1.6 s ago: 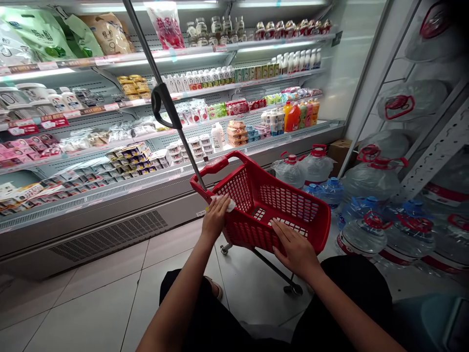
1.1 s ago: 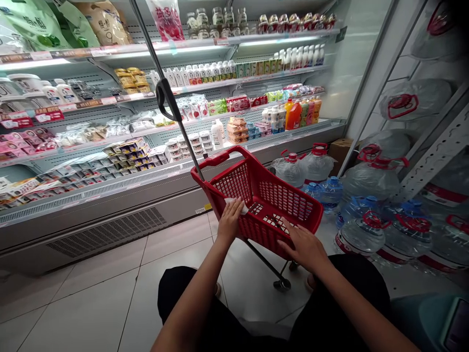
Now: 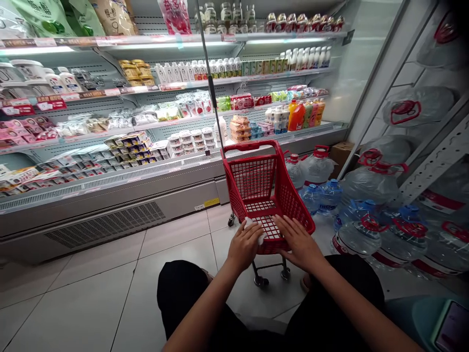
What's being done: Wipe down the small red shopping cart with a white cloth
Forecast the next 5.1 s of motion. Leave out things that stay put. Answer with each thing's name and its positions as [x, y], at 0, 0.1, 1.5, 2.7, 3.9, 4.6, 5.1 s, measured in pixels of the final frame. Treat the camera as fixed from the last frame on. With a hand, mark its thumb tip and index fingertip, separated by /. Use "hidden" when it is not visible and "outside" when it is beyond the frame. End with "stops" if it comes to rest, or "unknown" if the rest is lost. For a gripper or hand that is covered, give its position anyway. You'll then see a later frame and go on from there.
small red shopping cart: [262, 205] [261, 206] [268, 207] [269, 204] [275, 205] [272, 209] [271, 203]
white cloth: [253, 229] [246, 229] [287, 241] [264, 220] [291, 216] [291, 210] [278, 215]
left hand: [256, 241]/[266, 233] [250, 239]/[258, 230] [257, 235]/[256, 215] [258, 233]/[253, 214] [255, 230]/[252, 213] [248, 229]/[245, 213] [267, 232]/[260, 212]
right hand: [278, 245]/[274, 221] [281, 245]/[279, 220] [291, 247]/[278, 237] [266, 226]/[257, 219] [283, 228]/[274, 216] [301, 219]/[288, 208] [291, 219]/[276, 213]

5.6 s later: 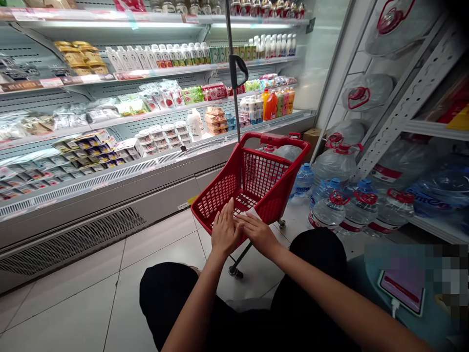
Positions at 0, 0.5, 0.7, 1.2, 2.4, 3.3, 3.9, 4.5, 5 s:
small red shopping cart: [247, 194] [243, 196] [242, 193] [242, 194] [239, 195] [241, 194] [233, 195] [231, 196] [230, 193]
white cloth: [249, 214] [271, 182] [254, 198] [271, 180] [271, 176] [279, 170] [260, 179] [249, 191] [247, 218]
left hand: [243, 221]/[232, 201] [225, 216]/[218, 200] [232, 213]/[225, 198] [242, 220]/[234, 199] [244, 225]/[238, 206] [226, 227]/[220, 208] [225, 230]/[220, 211] [224, 247]/[219, 222] [241, 232]/[232, 216]
right hand: [246, 227]/[232, 221] [279, 187]/[267, 182] [259, 206]/[246, 198] [283, 183]/[270, 179] [275, 184]/[263, 182] [279, 182]/[265, 172] [265, 190]/[251, 182] [256, 200]/[242, 194] [257, 228]/[241, 220]

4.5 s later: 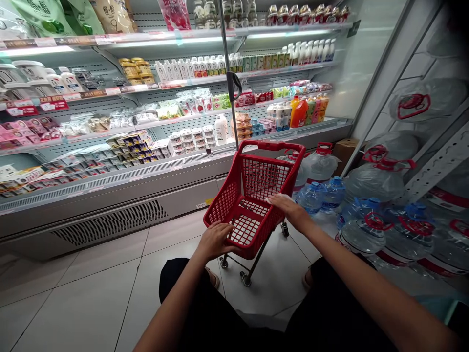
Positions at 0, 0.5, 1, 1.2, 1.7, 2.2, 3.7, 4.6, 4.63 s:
small red shopping cart: [254, 201] [253, 198] [257, 196] [255, 196] [253, 202] [250, 204] [263, 211] [272, 202] [272, 202]
white cloth: [273, 198] [269, 226] [285, 215] [279, 219] [296, 222] [288, 233] [295, 208] [266, 206] [271, 207]
left hand: [242, 252]/[240, 226] [261, 239]/[252, 222] [254, 230]/[249, 224] [259, 229]/[254, 223] [268, 247]/[268, 224] [277, 241]/[274, 222] [245, 217]/[247, 203] [266, 222]/[265, 204] [265, 222]/[265, 204]
right hand: [279, 208]/[266, 200] [279, 239]/[263, 228] [298, 227]/[282, 212] [287, 234]/[272, 218] [305, 234]/[288, 221] [299, 250]/[284, 231] [297, 223]/[289, 204] [275, 216]/[266, 204] [280, 215]/[270, 205]

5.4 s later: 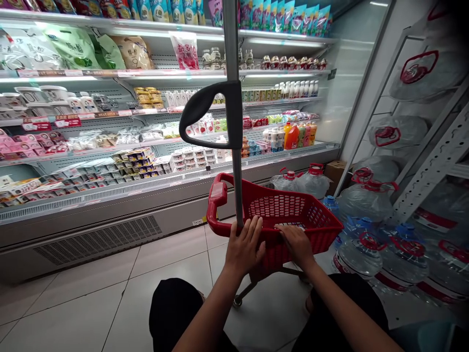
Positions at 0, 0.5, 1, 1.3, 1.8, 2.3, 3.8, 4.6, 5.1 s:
small red shopping cart: [274, 223] [261, 226] [251, 223] [249, 233] [253, 237] [251, 228] [254, 224] [251, 222] [251, 222]
white cloth: [282, 227] [314, 241] [266, 258] [251, 281] [271, 286] [254, 270] [278, 219] [290, 201] [277, 212]
left hand: [264, 241]/[264, 220] [232, 220]/[230, 205] [247, 226]/[233, 213] [247, 236]/[236, 218] [236, 236]/[229, 214] [248, 250]/[242, 232] [246, 250]/[243, 230] [247, 249]/[246, 230] [240, 255]/[258, 240]
right hand: [282, 234]/[275, 226] [311, 246]/[307, 234] [283, 283]/[263, 259] [273, 299]/[247, 284] [297, 304]/[270, 294] [258, 288]/[241, 285] [295, 230]/[276, 219] [302, 215]/[285, 203] [294, 225]/[275, 214]

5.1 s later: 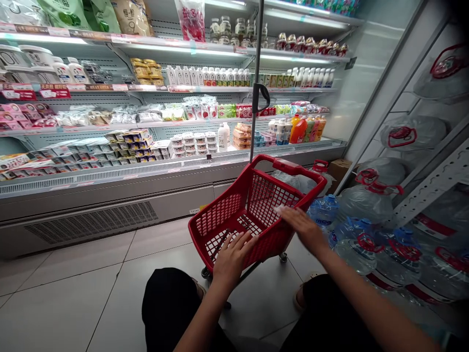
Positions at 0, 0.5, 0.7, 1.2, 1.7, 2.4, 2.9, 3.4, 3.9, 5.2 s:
small red shopping cart: [253, 217] [255, 215] [255, 216] [255, 215] [256, 213] [260, 213] [261, 214] [263, 215] [264, 214] [256, 211]
white cloth: [281, 209] [262, 227] [292, 202] [280, 210] [266, 223] [293, 205] [307, 193] [306, 199] [305, 204] [274, 213]
left hand: [238, 250]/[258, 236] [248, 245]/[251, 227] [248, 244]/[249, 225] [249, 242]/[248, 223] [252, 241]/[252, 224] [250, 250]/[252, 242] [251, 253]/[254, 245] [252, 254]/[256, 247] [253, 254]/[257, 247] [250, 250]/[246, 229]
right hand: [297, 223]/[280, 211] [280, 239]/[264, 228] [304, 218]/[289, 204] [293, 223]/[278, 211] [283, 235]/[265, 225] [299, 205]/[299, 204] [314, 200]/[309, 189] [309, 205]/[301, 195] [303, 221]/[295, 203] [282, 232]/[268, 220]

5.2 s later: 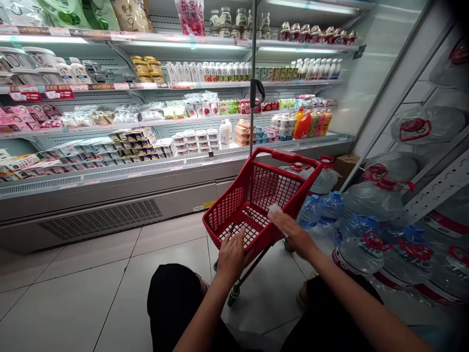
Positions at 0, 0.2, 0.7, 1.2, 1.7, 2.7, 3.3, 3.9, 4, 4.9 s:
white cloth: [276, 211] [279, 205] [273, 207] [262, 236] [265, 233] [266, 239] [258, 241] [306, 223] [308, 222] [285, 222]
left hand: [251, 247]/[247, 227] [252, 245]/[249, 226] [250, 257]/[245, 230] [250, 250]/[247, 228] [249, 243]/[250, 231] [255, 247]/[256, 228] [249, 242]/[255, 225] [264, 250]/[262, 235] [267, 251]/[265, 233] [261, 220]/[261, 205]
right hand: [284, 230]/[269, 218] [282, 226]/[270, 211] [275, 222]/[265, 209] [269, 252]/[254, 238] [260, 248]/[254, 231] [284, 269]/[267, 247] [265, 261]/[253, 239] [308, 241]/[305, 222] [305, 240]/[303, 222] [279, 239]/[278, 221]

